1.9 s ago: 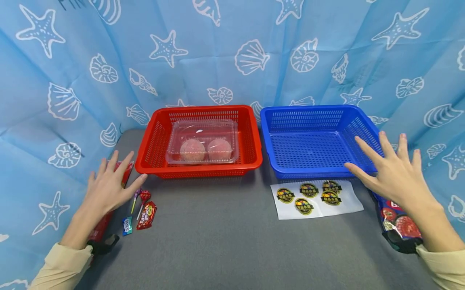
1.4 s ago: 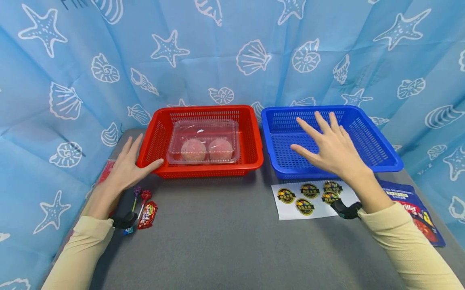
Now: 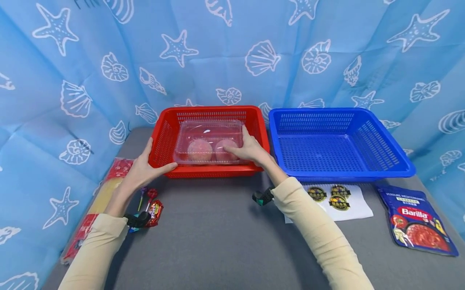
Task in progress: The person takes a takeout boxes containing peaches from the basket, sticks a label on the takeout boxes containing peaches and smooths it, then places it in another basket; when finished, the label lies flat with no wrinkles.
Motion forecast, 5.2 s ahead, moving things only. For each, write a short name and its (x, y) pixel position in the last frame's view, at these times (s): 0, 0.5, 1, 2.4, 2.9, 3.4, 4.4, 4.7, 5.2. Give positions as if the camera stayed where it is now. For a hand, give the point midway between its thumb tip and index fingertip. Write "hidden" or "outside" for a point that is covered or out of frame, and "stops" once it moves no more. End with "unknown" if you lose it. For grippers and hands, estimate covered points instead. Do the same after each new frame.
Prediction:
clear plastic takeout box with two peaches: (210, 143) (209, 142) (206, 139) (229, 175) (232, 206) stops
left hand: (169, 149) (168, 149) (169, 149) (171, 150) (169, 148) (167, 148) (169, 148) (164, 148) (184, 179)
right hand: (237, 136) (235, 144) (236, 136) (283, 175) (281, 207) (274, 212) (273, 210) (286, 205) (312, 195)

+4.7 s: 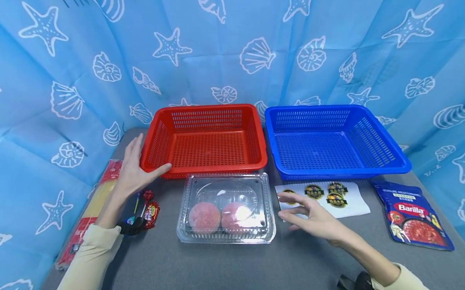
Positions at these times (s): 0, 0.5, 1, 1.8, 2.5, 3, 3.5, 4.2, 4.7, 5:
left hand: (159, 149) (180, 180) (203, 207) (207, 212) unknown
right hand: (283, 204) (309, 193) (308, 206) (304, 212) (306, 211) (307, 210) (306, 210) (308, 211) stops

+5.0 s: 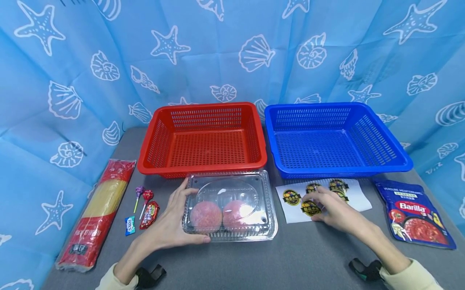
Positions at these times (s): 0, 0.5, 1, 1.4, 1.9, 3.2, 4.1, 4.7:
round black and yellow sticker label: (311, 208) (310, 207) (292, 197) (262, 188) (237, 195) stops
right hand: (310, 211) (311, 209) (292, 200) (262, 191) (240, 197) (234, 204) (229, 200) (233, 200)

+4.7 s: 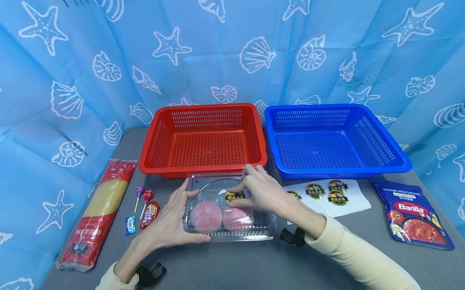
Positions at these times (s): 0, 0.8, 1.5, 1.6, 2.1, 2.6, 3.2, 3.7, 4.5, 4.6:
right hand: (234, 199) (245, 200) (248, 204) (249, 205) (251, 205) (254, 204) (256, 201) (302, 164) (397, 154) (396, 154)

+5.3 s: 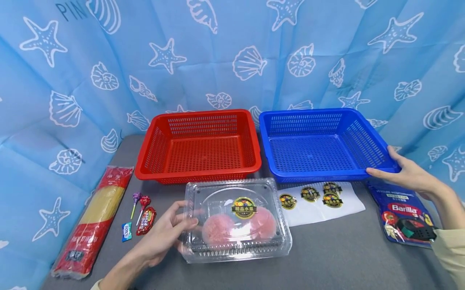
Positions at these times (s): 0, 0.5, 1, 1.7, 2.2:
clear plastic takeout box with two peaches: (235, 220) (264, 205) (289, 149) (314, 141) (323, 146)
round black and yellow sticker label: (244, 208) (274, 193) (297, 138) (326, 134) (333, 141)
left hand: (200, 212) (225, 193) (255, 144) (295, 133) (296, 138)

